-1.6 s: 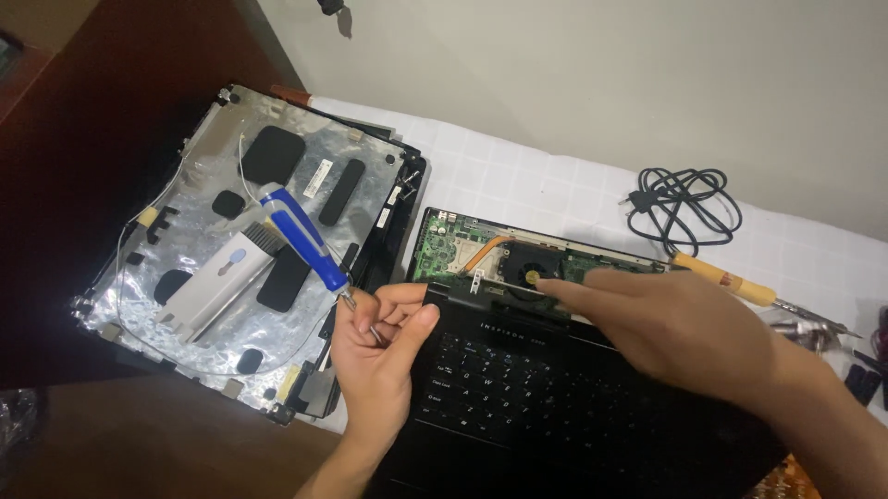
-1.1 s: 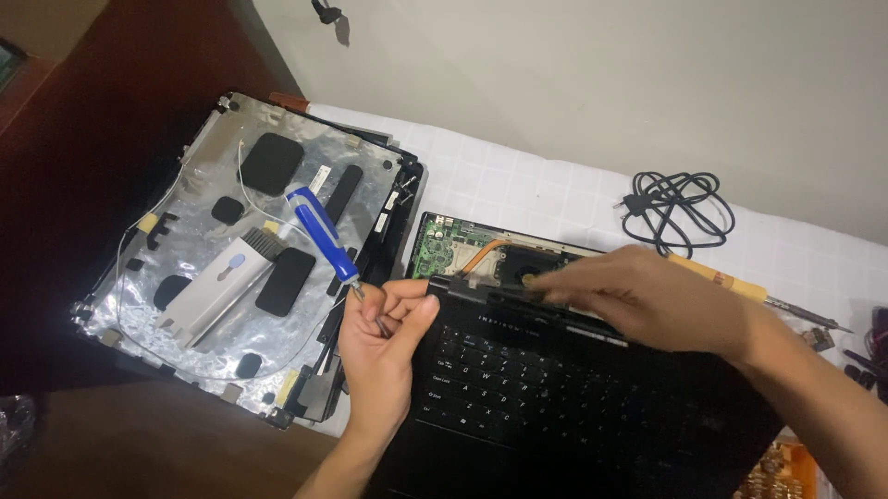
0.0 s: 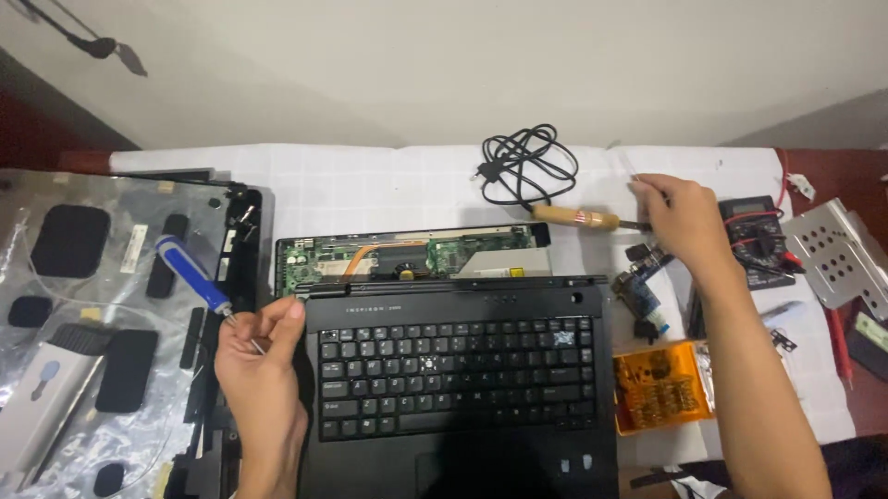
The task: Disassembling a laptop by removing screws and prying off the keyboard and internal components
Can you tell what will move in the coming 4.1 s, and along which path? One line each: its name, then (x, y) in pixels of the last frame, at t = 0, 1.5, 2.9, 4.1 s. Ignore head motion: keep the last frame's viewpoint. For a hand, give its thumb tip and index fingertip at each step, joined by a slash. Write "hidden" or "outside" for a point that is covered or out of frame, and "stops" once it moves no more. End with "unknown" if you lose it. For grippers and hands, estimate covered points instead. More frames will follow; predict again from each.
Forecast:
blue-handled screwdriver: (201, 283) (199, 279) (215, 311) outside
black hinge cover strip: (451, 301) (457, 292) (357, 330) (144, 332)
white and grey cleaning brush: (44, 402) (44, 402) (44, 402) (32, 378)
left hand: (293, 311)/(253, 334) (302, 293)/(261, 315) (303, 405)/(288, 388) (67, 392)/outside
right hand: (639, 185)/(633, 183) (378, 316)/(373, 277) (374, 275)/(308, 265) (545, 340)/(533, 303)

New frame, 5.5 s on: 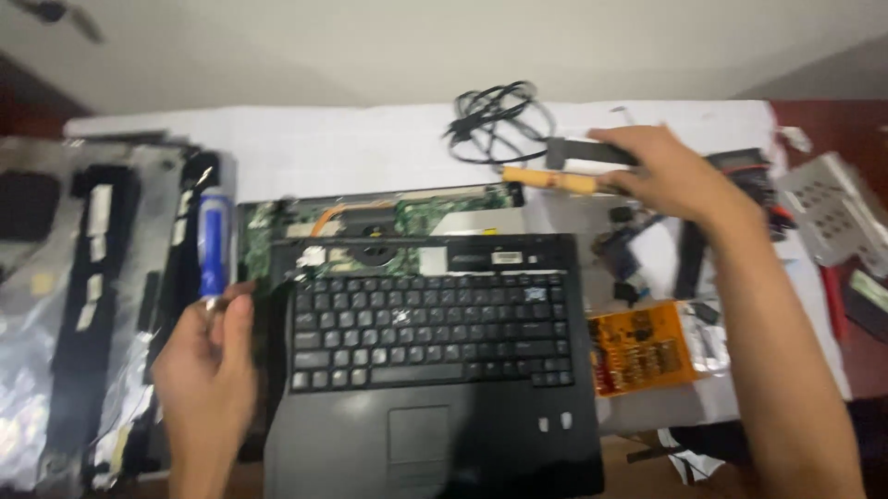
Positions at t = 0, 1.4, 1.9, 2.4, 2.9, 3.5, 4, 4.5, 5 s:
blue-handled screwdriver: (212, 252) (285, 258) (263, 261) (238, 230) (217, 230) (233, 241) (222, 243) (220, 244) (234, 246)
white and grey cleaning brush: (610, 155) (622, 171) stops
black laptop palmrest top case: (433, 395) (435, 395) (441, 382) (410, 352) (412, 353) (402, 344) (394, 344) (389, 355) (399, 354)
laptop keyboard: (430, 330) (430, 333) (431, 322) (406, 289) (402, 290) (394, 283) (393, 277) (432, 155) (518, 211)
left hand: (239, 305)/(247, 298) (263, 317)/(277, 342) (243, 317)/(262, 346) (225, 275)/(242, 318) (203, 282)/(227, 321) (219, 294)/(243, 324) (216, 296)/(242, 330) (209, 299)/(240, 334) (222, 302)/(252, 317)
right hand: (602, 179)/(589, 135) (555, 303)/(558, 260) (598, 284)/(594, 249) (564, 239)/(554, 223) (561, 239)/(552, 227) (484, 247)/(501, 207) (340, 251)/(360, 237) (413, 99)/(411, 107) (591, 40)/(544, 156)

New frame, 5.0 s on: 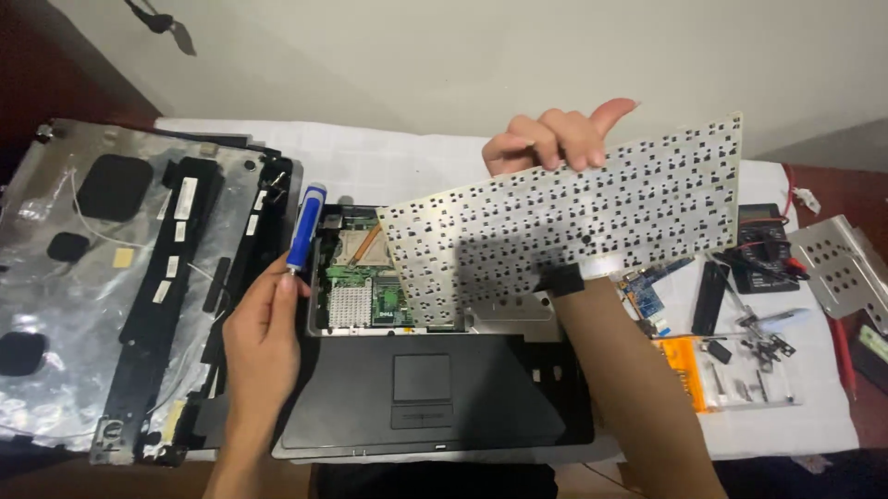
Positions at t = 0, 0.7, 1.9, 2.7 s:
blue-handled screwdriver: (304, 233) (244, 304) (228, 305) (178, 317)
laptop keyboard: (569, 225) (607, 230) (509, 250) (472, 253)
left hand: (287, 282)/(309, 299) (343, 350)/(353, 332) (331, 290)/(342, 299) (285, 291)/(293, 291)
right hand: (641, 87)/(601, 177) (664, 122)/(629, 181) (582, 142)/(507, 173) (654, 218)/(570, 191)

